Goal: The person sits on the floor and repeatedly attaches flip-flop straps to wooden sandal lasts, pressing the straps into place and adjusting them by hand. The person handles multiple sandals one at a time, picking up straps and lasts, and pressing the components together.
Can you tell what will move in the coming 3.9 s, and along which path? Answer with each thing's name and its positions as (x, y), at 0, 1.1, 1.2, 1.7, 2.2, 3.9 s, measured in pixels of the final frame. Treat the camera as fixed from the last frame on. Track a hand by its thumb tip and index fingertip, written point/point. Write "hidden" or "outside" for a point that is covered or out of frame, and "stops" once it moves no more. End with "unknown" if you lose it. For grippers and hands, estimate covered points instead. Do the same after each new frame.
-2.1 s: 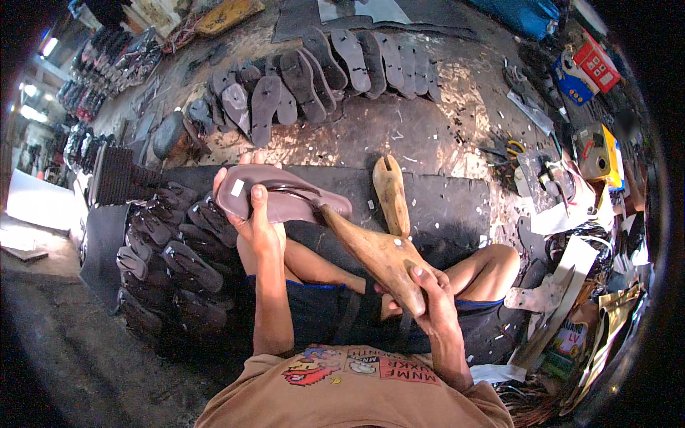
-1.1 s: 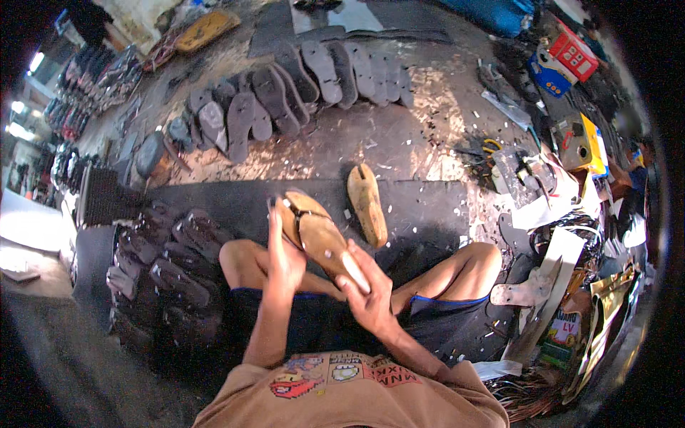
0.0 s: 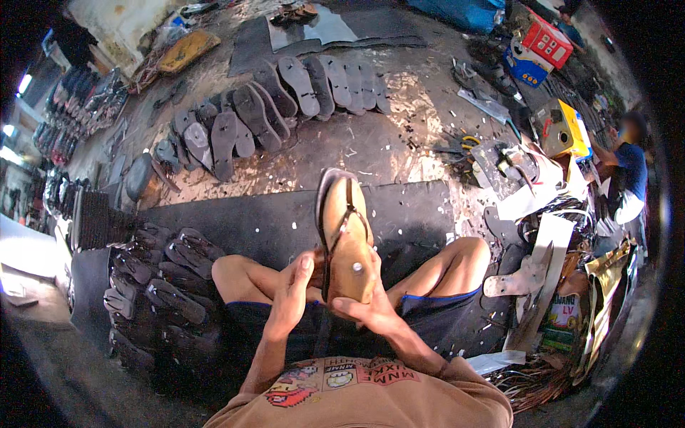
wooden last with white sticker: (349, 244) (383, 216) (398, 201) (351, 182) hidden (382, 201)
mauve flip-flop with brown strap: (325, 230) (296, 232) (312, 237) (300, 244) (172, 331) hidden
mauve flip-flop with brown strap: (256, 118) (256, 118) (256, 118) (249, 123) (242, 128) (282, 224)
left hand: (314, 261)/(326, 251) (277, 239)/(310, 234) (290, 250)/(329, 240) (297, 289)/(286, 270) (186, 344)/(175, 350) (250, 205)/(262, 184)
right hand: (331, 304)/(364, 242) (378, 239)/(402, 198) (394, 217)/(407, 184) (296, 234)/(275, 178) (294, 134)/(302, 122) (384, 221)/(398, 195)

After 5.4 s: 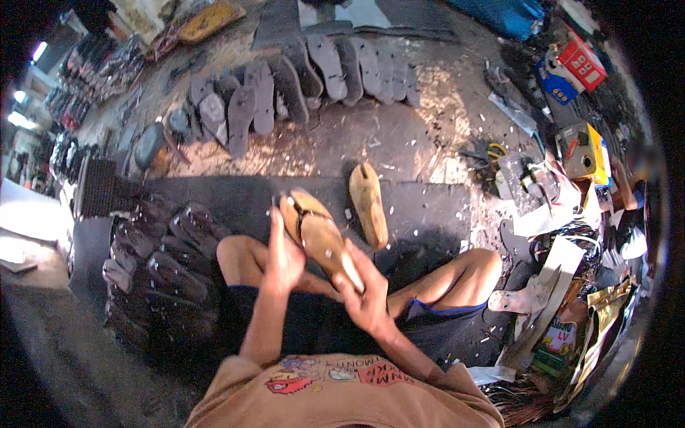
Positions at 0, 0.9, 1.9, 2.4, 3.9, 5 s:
wooden last with white sticker: (323, 240) (337, 252) (331, 233) (413, 192) (409, 196) (409, 196)
mauve flip-flop with brown strap: (295, 227) (335, 223) (311, 216) (320, 227) hidden hidden
mauve flip-flop with brown strap: (289, 90) (289, 90) (289, 90) (289, 90) (324, 234) (300, 228)
left hand: (277, 210)/(299, 197) (334, 256)/(324, 220) (305, 241)/(346, 228) (300, 243)/(337, 228) (319, 253)/(310, 236) (293, 228)/(283, 211)
right hand: (336, 278)/(347, 247) (361, 265)/(360, 252) (331, 291)/(374, 226) (406, 214)/(421, 177) (331, 266)/(339, 244) (368, 212)/(378, 187)

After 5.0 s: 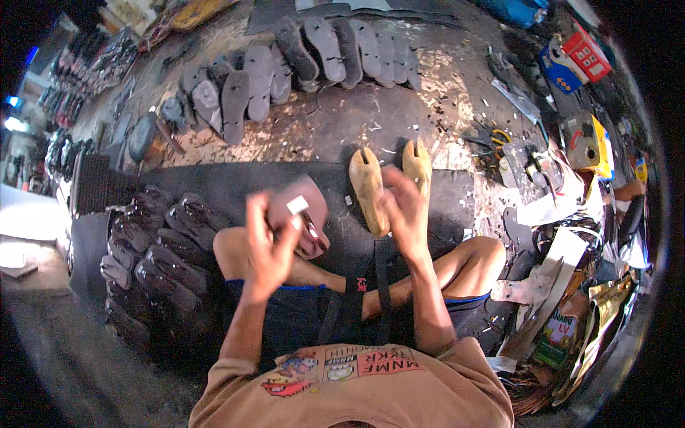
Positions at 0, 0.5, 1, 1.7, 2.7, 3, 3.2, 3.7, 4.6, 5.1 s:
wooden last with dark stains: (368, 190) (331, 247) (322, 250) (318, 260) (378, 255) (358, 261) (348, 241) (320, 225) (379, 196) (379, 196)
mauve flip-flop with brown strap: (301, 217) (259, 193) (291, 194) (339, 245) (348, 240) (327, 249) (319, 226) (315, 173) (228, 265) hidden
left hand: (293, 217)/(282, 199) (235, 168)/(240, 151) (286, 184)/(282, 159) (294, 250)/(327, 248) (334, 265)/(332, 272) (335, 287)/(350, 281) (359, 289)/(367, 266) (296, 225)/(297, 210) (248, 311)/(232, 295) (166, 324)/(152, 324)
right hand: (372, 200)/(381, 173) (374, 293)/(367, 251) (339, 292)/(350, 250) (360, 259)/(345, 263) (371, 313)/(360, 272) (352, 335)/(386, 243) (338, 308)/(363, 232) (322, 286)/(358, 230) (304, 276)/(265, 211) (320, 70)/(332, 61)

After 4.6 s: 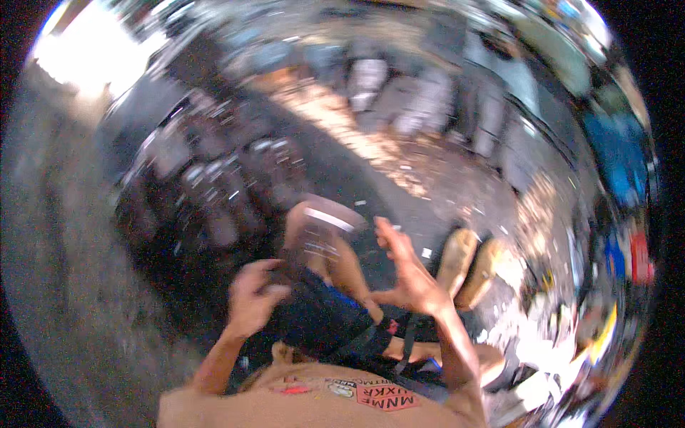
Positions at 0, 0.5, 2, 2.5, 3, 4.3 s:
wooden last with white sticker: (484, 273) (484, 273) (476, 274) (414, 298) (412, 276) (422, 290)
mauve flip-flop with brown strap: (481, 111) (473, 106) (444, 266) (434, 246) (452, 280) (500, 311)
left hand: (281, 289)/(276, 265) (179, 240)/(163, 230) (404, 193)/(420, 181) (396, 208)/(397, 176) (417, 222)/(420, 200) (417, 296)/(419, 276)
right hand: (368, 298)/(380, 223) (471, 130)/(484, 131) (467, 288)/(485, 277) (423, 339)/(432, 314) (404, 316)/(429, 293) (372, 341)/(440, 305)

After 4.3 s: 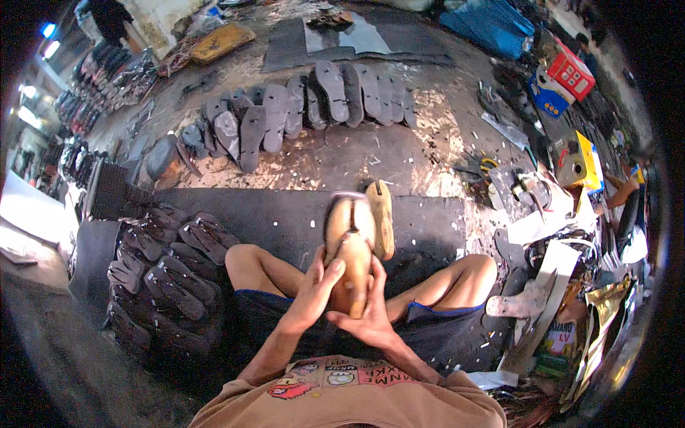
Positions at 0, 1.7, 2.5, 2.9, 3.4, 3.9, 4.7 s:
wooden last with white sticker: (350, 255) hidden hidden (414, 210) stops
wooden last with dark stains: (381, 218) (381, 218) (381, 218) (381, 218) (381, 218) (381, 218) (333, 262)
mauve flip-flop with brown strap: (345, 219) (365, 265) (181, 289) hidden hidden hidden hidden
mauve flip-flop with brown strap: (332, 91) hidden (329, 81) (261, 199) (337, 278) (364, 291) (254, 213)
left hand: (337, 260)/(337, 245) (362, 302)/(352, 282) (164, 277)/(152, 272) (249, 223)/(232, 201) (336, 286)/(327, 272) (339, 286)/(346, 272) (239, 185)/(230, 169)
right hand: (327, 317)/(369, 255) (359, 253)/(370, 182) (344, 114)/(353, 102) (334, 235)/(330, 229) (345, 279)/(345, 254) (359, 284)/(361, 258) (365, 308)/(352, 264)

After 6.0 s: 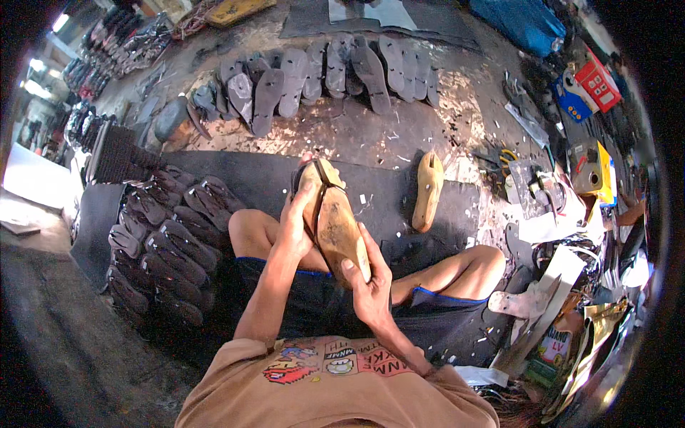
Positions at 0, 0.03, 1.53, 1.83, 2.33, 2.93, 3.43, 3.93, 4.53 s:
wooden last with dark stains: (337, 225) (340, 225) (387, 233) (353, 209) (333, 235) (372, 193) stops
mauve flip-flop with brown strap: (311, 209) (313, 211) (356, 218) (332, 191) (273, 183) (335, 272) hidden hidden hidden
flip-flop with dark gray sole: (370, 78) (370, 78) (370, 78) (370, 78) (370, 78) (370, 78) (370, 78) (383, 86) (354, 229)
left hand: (309, 187)/(318, 168) (309, 189)/(320, 172) (341, 236)/(343, 248) (348, 257)/(360, 235) (256, 199)/(257, 194) (308, 294)/(304, 273) (169, 306)/(163, 309) (210, 210)/(199, 199) (350, 248)/(337, 222)
right hand: (344, 264)/(360, 229) (345, 265)/(361, 229) (392, 284)/(369, 240) (343, 283)/(387, 211) (338, 268)/(368, 227) (350, 267)/(354, 221) (364, 174)/(366, 163) (370, 116)/(381, 111) (363, 250)/(367, 215)

